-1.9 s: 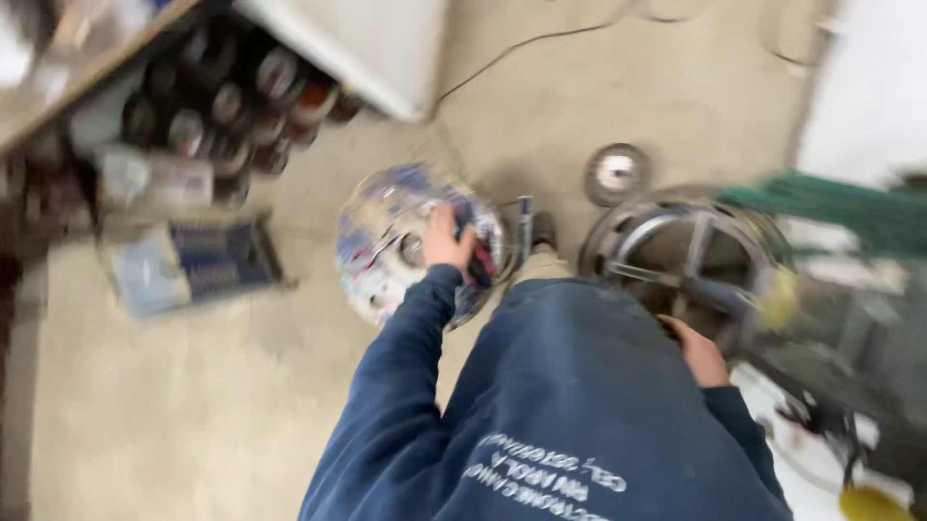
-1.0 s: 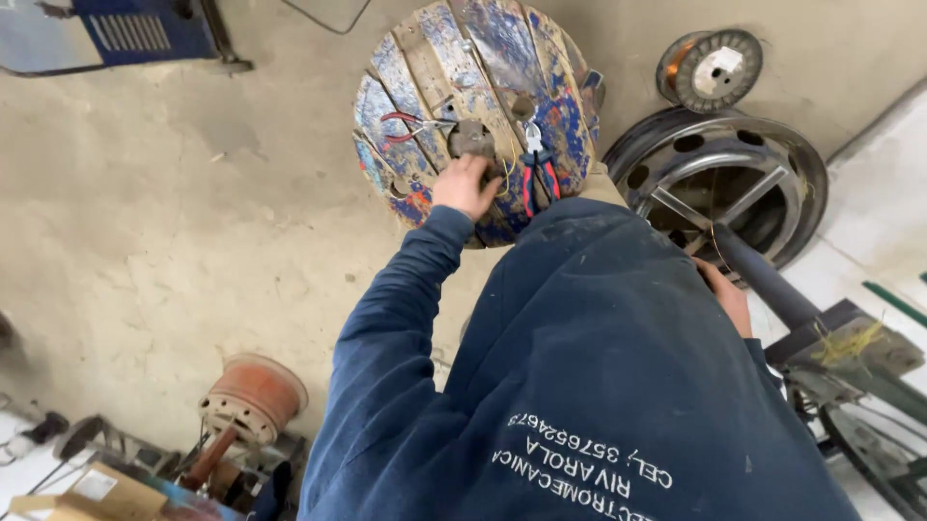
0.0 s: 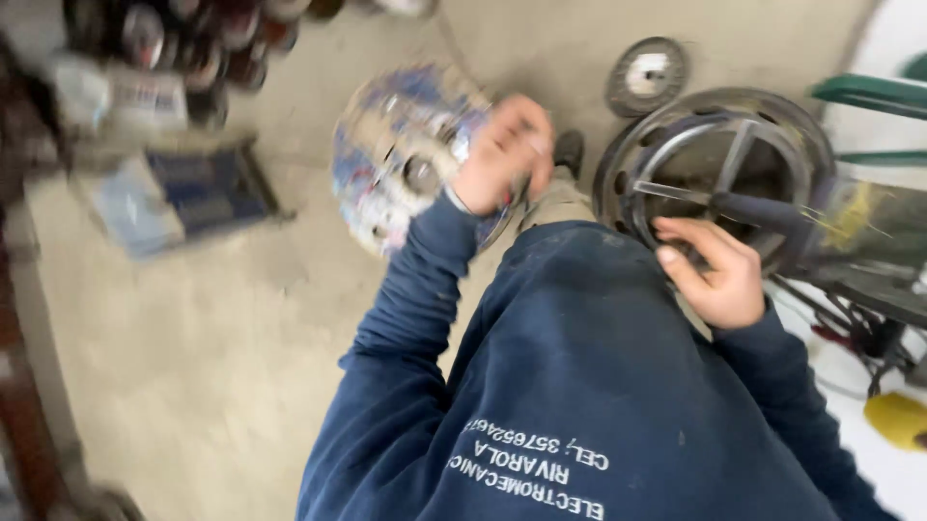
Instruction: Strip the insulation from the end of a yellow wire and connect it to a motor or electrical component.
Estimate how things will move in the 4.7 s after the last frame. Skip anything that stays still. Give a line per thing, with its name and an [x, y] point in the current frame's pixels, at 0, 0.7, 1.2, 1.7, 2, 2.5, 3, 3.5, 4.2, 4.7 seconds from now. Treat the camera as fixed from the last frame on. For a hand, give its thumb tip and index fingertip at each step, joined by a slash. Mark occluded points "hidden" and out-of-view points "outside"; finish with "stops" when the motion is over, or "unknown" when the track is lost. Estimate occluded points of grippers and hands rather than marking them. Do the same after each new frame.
short yellow wire piece: [580, 123] [849, 317] [910, 340] [907, 328] outside outside [903, 412] outside outside outside
left hand: [542, 144]/[540, 137] [872, 331]/[884, 312] outside/[898, 327] [916, 316]/[882, 306] outside outside outside/[900, 384] outside/[914, 393] outside outside
right hand: [668, 246]/[671, 218] [843, 311]/[832, 305] [887, 348]/[877, 333] [912, 352]/[907, 340] outside/[894, 356] outside/[920, 407] [905, 453]/[899, 455] outside/[926, 442] [926, 440]/[919, 443] [916, 434]/[909, 436]

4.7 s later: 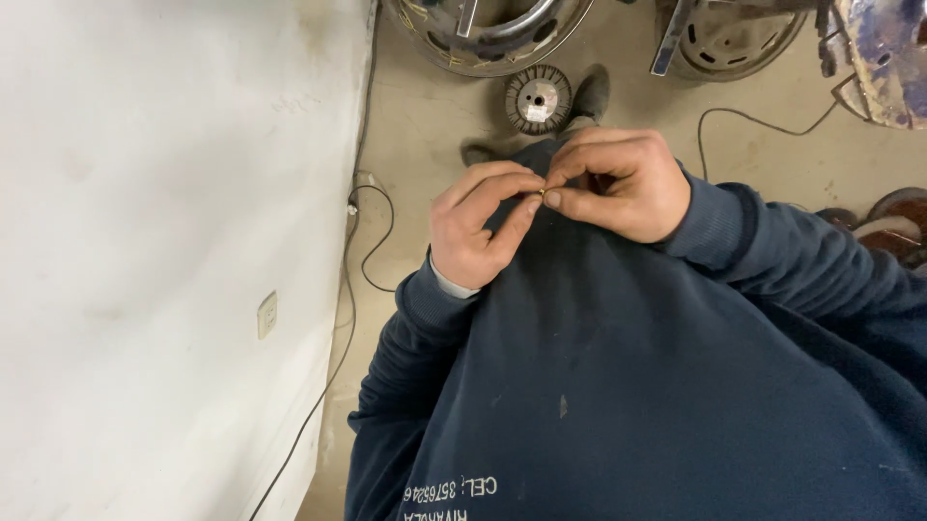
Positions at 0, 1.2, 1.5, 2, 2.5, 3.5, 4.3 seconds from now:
short yellow wire piece: [540, 191] [578, 188] [605, 166] [792, 33] outside outside outside
left hand: [533, 197]/[534, 181] [534, 192]/[528, 182] [501, 192]/[505, 180] [403, 151]/[407, 143] [701, 82]/[706, 50] [796, 25]/[773, 33] [819, 31]/[810, 24]
right hand: [554, 200]/[553, 187] [568, 190]/[569, 183] [585, 153]/[576, 152] [719, 54]/[708, 54] [725, 82]/[733, 70] outside outside

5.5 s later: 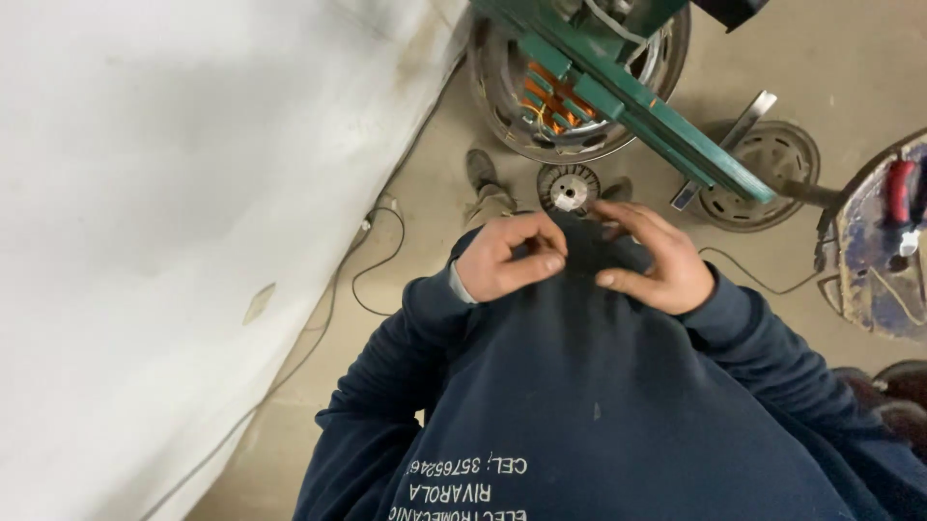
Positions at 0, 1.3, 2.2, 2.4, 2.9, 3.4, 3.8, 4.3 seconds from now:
short yellow wire piece: hidden [613, 169] [658, 169] [646, 161] [658, 187] [748, 239] [824, 277] [890, 253]
left hand: [556, 257]/[557, 251] [516, 131]/[531, 129] [598, 140]/[633, 121] [586, 133]/[612, 113] [663, 184]/[682, 159] [692, 226]/[691, 224] [767, 253]/[757, 259] [877, 247]/[870, 242]
right hand: [599, 274]/[600, 208] [636, 171]/[642, 172] [687, 174]/[694, 173] [670, 164]/[681, 166] [678, 199]/[683, 191] [775, 260]/[776, 254] [883, 308]/[879, 304] outside

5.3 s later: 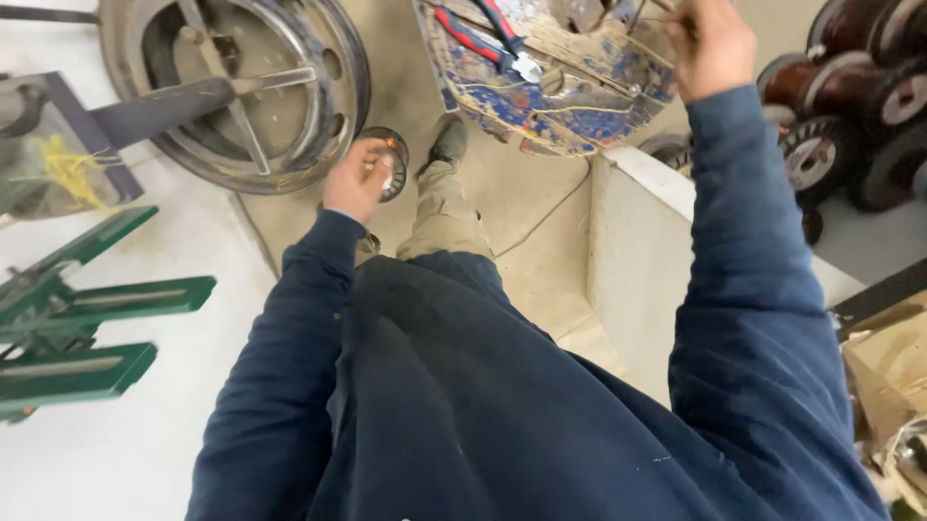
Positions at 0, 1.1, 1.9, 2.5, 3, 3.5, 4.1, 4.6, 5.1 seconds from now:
thin copper wire needle: [645, 12] outside [113, 447] hidden hidden outside outside outside outside
left hand: [387, 161]/[380, 144] outside [111, 461]/[110, 439] [128, 440]/[137, 422] [135, 439]/[141, 421] [149, 430]/[150, 416] [143, 435]/[144, 423] [126, 445]/[127, 431] [52, 481]/[3, 491]
right hand: [679, 32]/[679, 27] [229, 496]/[223, 468] [169, 490]/[131, 492] [127, 495]/[85, 487] outside outside outside outside outside

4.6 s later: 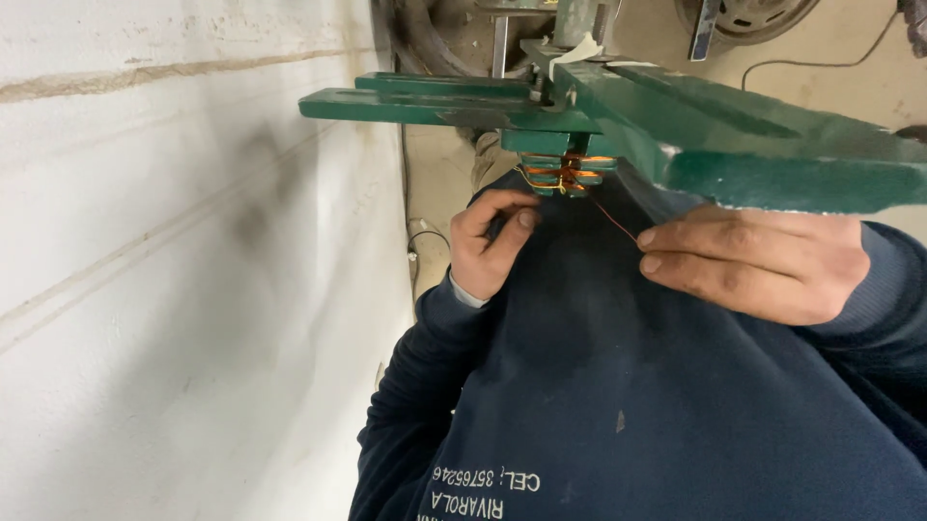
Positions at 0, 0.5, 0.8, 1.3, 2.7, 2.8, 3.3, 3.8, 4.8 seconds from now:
thin copper wire needle: [616, 221] [619, 224] [622, 230] [633, 223] [671, 165] [677, 171] [638, 121] [645, 85] [613, 83]
yellow coil tie wire: [547, 185] [547, 185] [547, 185] [547, 185] [547, 185] [547, 185] [543, 132] [564, 107] [582, 118]
left hand: [528, 216]/[531, 202] [527, 208]/[521, 188] [555, 198]/[555, 177] [522, 197]/[528, 175] [548, 208]/[515, 178] [547, 196]/[523, 171] [521, 190]/[514, 189] [543, 169]/[537, 164] [556, 157]/[544, 162]
right hand: [670, 274]/[655, 259] [674, 274]/[658, 256] [684, 281]/[667, 262] [706, 290]/[707, 268] [776, 185]/[797, 201] [776, 199]/[799, 211] [717, 136]/[736, 142] [695, 92]/[713, 96] [652, 72]/[665, 74]

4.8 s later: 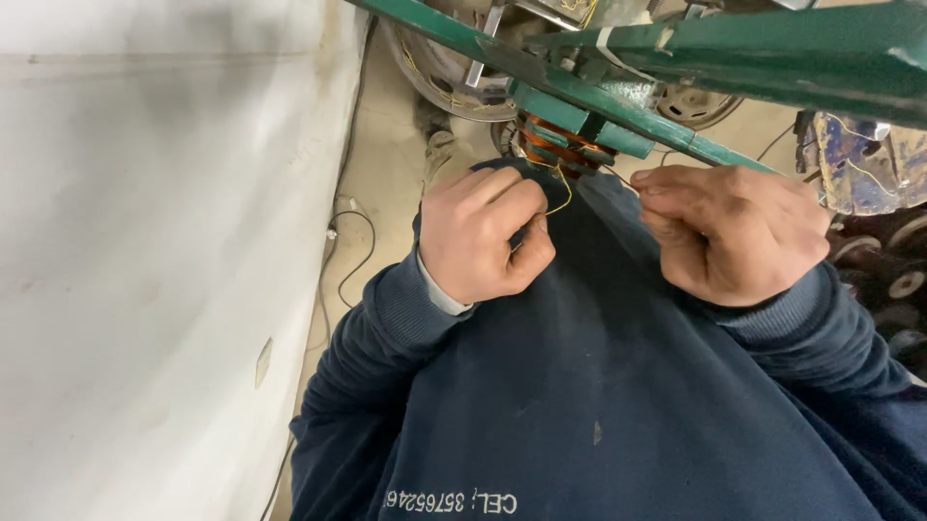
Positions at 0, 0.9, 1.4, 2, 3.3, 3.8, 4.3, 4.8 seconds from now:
thin copper wire needle: [618, 178] [633, 196] [619, 199] [616, 207] [623, 212] [628, 221] [630, 234] [647, 247]
yellow coil tie wire: [563, 198] [564, 196] [557, 197] [558, 197] [565, 197] [582, 170] [601, 177] [619, 183]
left hand: [539, 214]/[529, 213] [533, 209]/[518, 207] [526, 210]/[512, 211] [525, 213]/[511, 212] [536, 206]/[523, 205] [569, 207]/[562, 170] [584, 191]/[618, 168] [593, 198]/[611, 186]
right hand: [647, 186]/[660, 191] [677, 217]/[684, 217] [647, 235]/[659, 223] [642, 227]/[654, 228] [651, 230]/[659, 234] [652, 246]/[663, 243] [647, 270]/[662, 259] [674, 296]/[691, 286]

